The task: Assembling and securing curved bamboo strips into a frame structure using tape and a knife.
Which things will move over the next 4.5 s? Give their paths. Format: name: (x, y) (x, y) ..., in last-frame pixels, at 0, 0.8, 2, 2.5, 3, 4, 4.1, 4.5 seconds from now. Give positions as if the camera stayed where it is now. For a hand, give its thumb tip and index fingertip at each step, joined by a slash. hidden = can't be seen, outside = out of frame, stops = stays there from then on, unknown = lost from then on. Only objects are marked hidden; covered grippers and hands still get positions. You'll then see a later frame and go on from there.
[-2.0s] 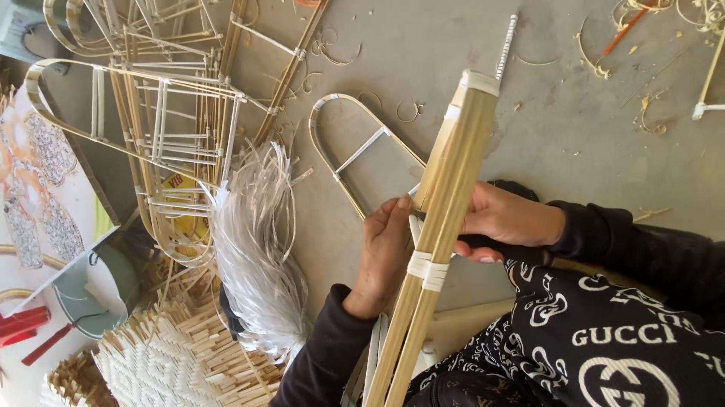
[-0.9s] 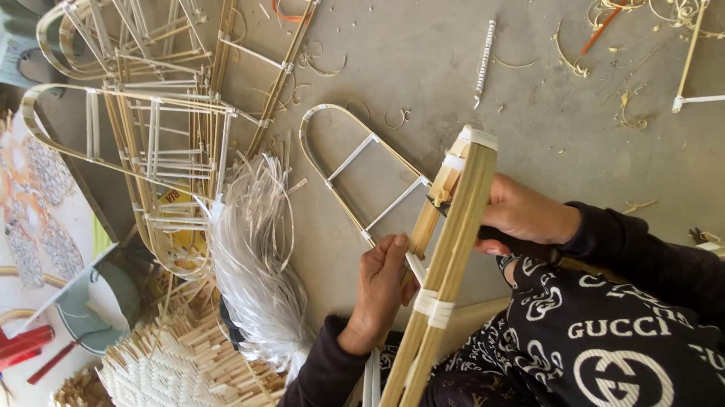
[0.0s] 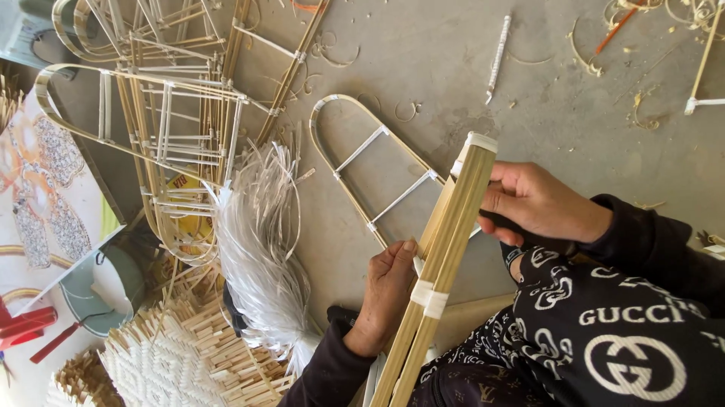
arched bamboo frame with white rungs: (433, 277) (419, 245) (427, 277) (423, 208) (414, 199) (392, 176) (360, 181) (347, 196)
knife with wooden handle: (538, 240) (513, 242) (527, 247) (524, 229) (471, 173) (524, 157) (496, 151) (444, 164)
left hand: (409, 240)/(426, 256) (410, 206)/(425, 225) (400, 252)/(419, 265) (406, 225)/(417, 223) unknown
right hand: (477, 198)/(465, 203) (450, 210)/(438, 217) (466, 208)/(448, 212) (470, 204)/(458, 187) (465, 178)/(435, 146) (479, 124)/(479, 112) (463, 112)/(454, 118) (415, 145)/(406, 133)

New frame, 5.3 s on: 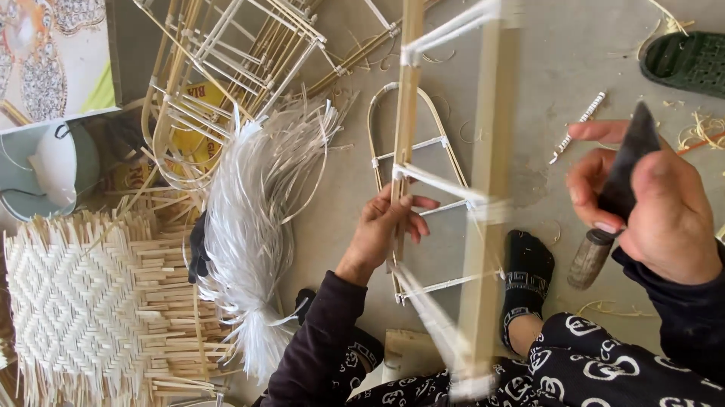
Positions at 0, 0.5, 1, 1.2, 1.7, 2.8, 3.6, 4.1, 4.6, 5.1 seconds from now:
arched bamboo frame with white rungs: (444, 187) (411, 214) (392, 192) (464, 220) (484, 191) (429, 192) (421, 188) (417, 205) stops
knife with wooden handle: (612, 203) (586, 226) (558, 250) (565, 287) (564, 275) (602, 226) stops
left hand: (406, 198)/(420, 179) (404, 206)/(437, 192) (410, 201)/(438, 212) (443, 223)/(460, 227) (432, 236)/(448, 221) (378, 279)/(367, 254) (382, 229)/(372, 194) (377, 240)/(371, 201) (381, 236)/(371, 199) (389, 235)/(371, 202)
right hand: (637, 163)/(573, 141) (605, 162)/(531, 170) (528, 215)/(519, 227) (496, 227)/(487, 238) (498, 204)/(478, 194) (455, 187)/(467, 160) (450, 175)/(452, 148) (453, 193)/(457, 173) (447, 190)/(454, 166) (449, 194)/(457, 181)

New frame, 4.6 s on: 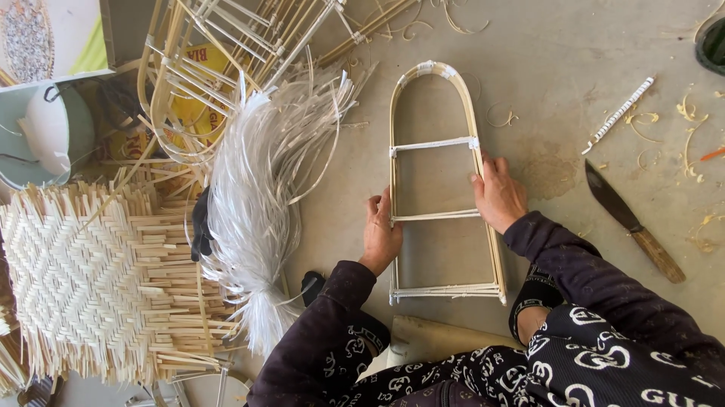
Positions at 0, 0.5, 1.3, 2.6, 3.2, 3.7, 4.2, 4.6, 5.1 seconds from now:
arched bamboo frame with white rungs: hidden outside outside outside outside (711, 170) (523, 177) (493, 199) (517, 207)
left hand: (398, 223)/(390, 184) (407, 223)/(389, 186) (381, 192)/(350, 164) (583, 245)/(570, 180) (628, 323)/(609, 236) (655, 286)/(629, 205) (490, 186)/(496, 163) (471, 178)/(472, 160) (460, 181)/(475, 168)
right hand: (473, 178)/(482, 152) (474, 182)/(483, 167) outside outside/(673, 171) (687, 199)/(650, 176) (614, 169)/(597, 135) (552, 203)/(521, 183) (525, 223)/(494, 203) (517, 231)/(489, 210)

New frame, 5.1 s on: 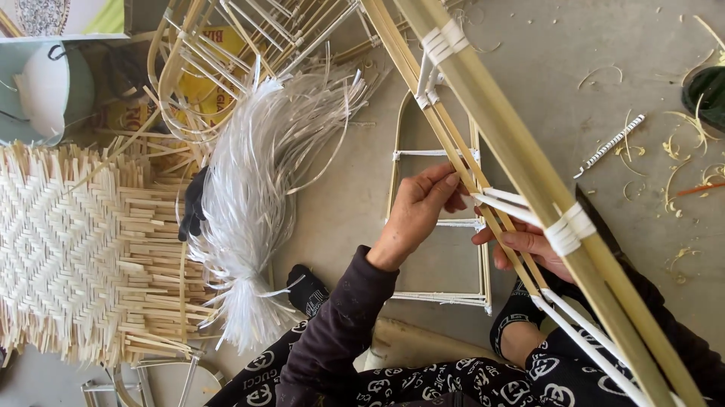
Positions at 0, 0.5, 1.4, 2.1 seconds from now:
arched bamboo frame with white rungs: (510, 198) (490, 219) (541, 178) (504, 180)
left hand: (456, 177)/(472, 168) (424, 171)/(435, 172) (470, 169)/(467, 153) (450, 184)/(459, 176)
right hand: (504, 232)/(479, 212) (528, 232)/(501, 215) (504, 230)/(480, 217) (484, 237)/(456, 222)

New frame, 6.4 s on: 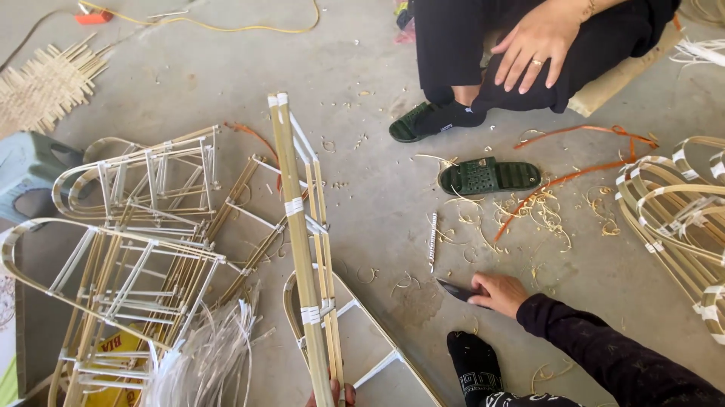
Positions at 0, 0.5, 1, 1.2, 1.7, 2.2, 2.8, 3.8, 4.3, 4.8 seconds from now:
arched bamboo frame with white rungs: (312, 283) (326, 281) (352, 316) (363, 315) (371, 326) (370, 329) (372, 329) (355, 312) outside outside
knife with wooden handle: (462, 294) (479, 326) (472, 381) (462, 393) (467, 400) (463, 395) (465, 391) (455, 375) (439, 304) (387, 375)
left hand: (337, 383)/(335, 367) (344, 377)/(356, 361) (343, 380)/(355, 361) (342, 379)/(356, 362) (338, 375)/(354, 367) (338, 378)/(352, 369) (337, 374)/(352, 366) (343, 387)/(353, 381) outside outside
right hand: (472, 298)/(480, 288) (450, 299)/(434, 297) (399, 357)/(372, 349) (377, 380)/(358, 372) (380, 391)/outside (374, 385)/(367, 396) (377, 374)/(376, 384) (382, 349)/(360, 335) (427, 297)/(426, 289) outside

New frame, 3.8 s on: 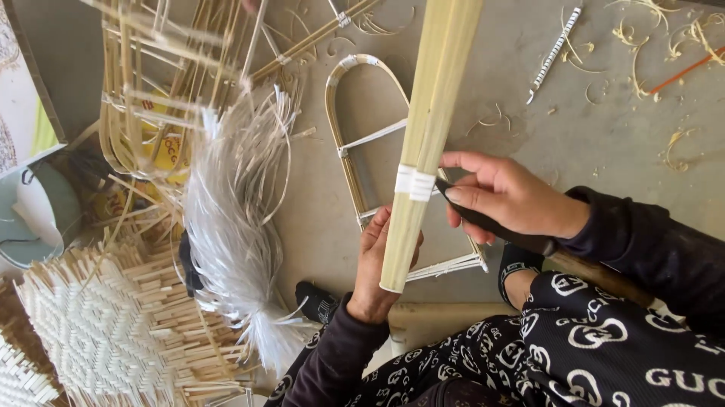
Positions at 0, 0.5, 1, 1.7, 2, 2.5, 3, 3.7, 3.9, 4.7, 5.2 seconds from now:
arched bamboo frame with white rungs: (428, 136) (208, 199) (58, 313) (152, 272) (153, 283) (227, 261) (239, 260) (245, 261) (238, 262) (242, 264) (230, 272)
knife with wooden handle: (544, 246) (536, 147) (448, 210) stops
dark cloth: (188, 266) (188, 266) (188, 266) (182, 280) (130, 259) (271, 273) (263, 324) (266, 331) (255, 329) (231, 239) (276, 273)
left hand: (394, 215)/(407, 211) (194, 299)/(209, 280) (102, 336)/(109, 325) (183, 346)/(193, 332) (195, 352)/(205, 336) (263, 337)/(271, 332) (265, 335)/(276, 328) (268, 337)/(275, 329) (264, 337)/(272, 335) (271, 339)/(281, 323) (272, 343)/(279, 338)
right hand: (458, 194)/(431, 167) (523, 134)/(524, 123) (185, 275)/(181, 266) (186, 270)/(157, 270) (133, 247)/(131, 241) (251, 272)/(252, 264) (273, 322)/(252, 317) (276, 329)/(265, 326) (267, 332)/(254, 328) (230, 241)/(219, 237) (269, 274)/(265, 271)

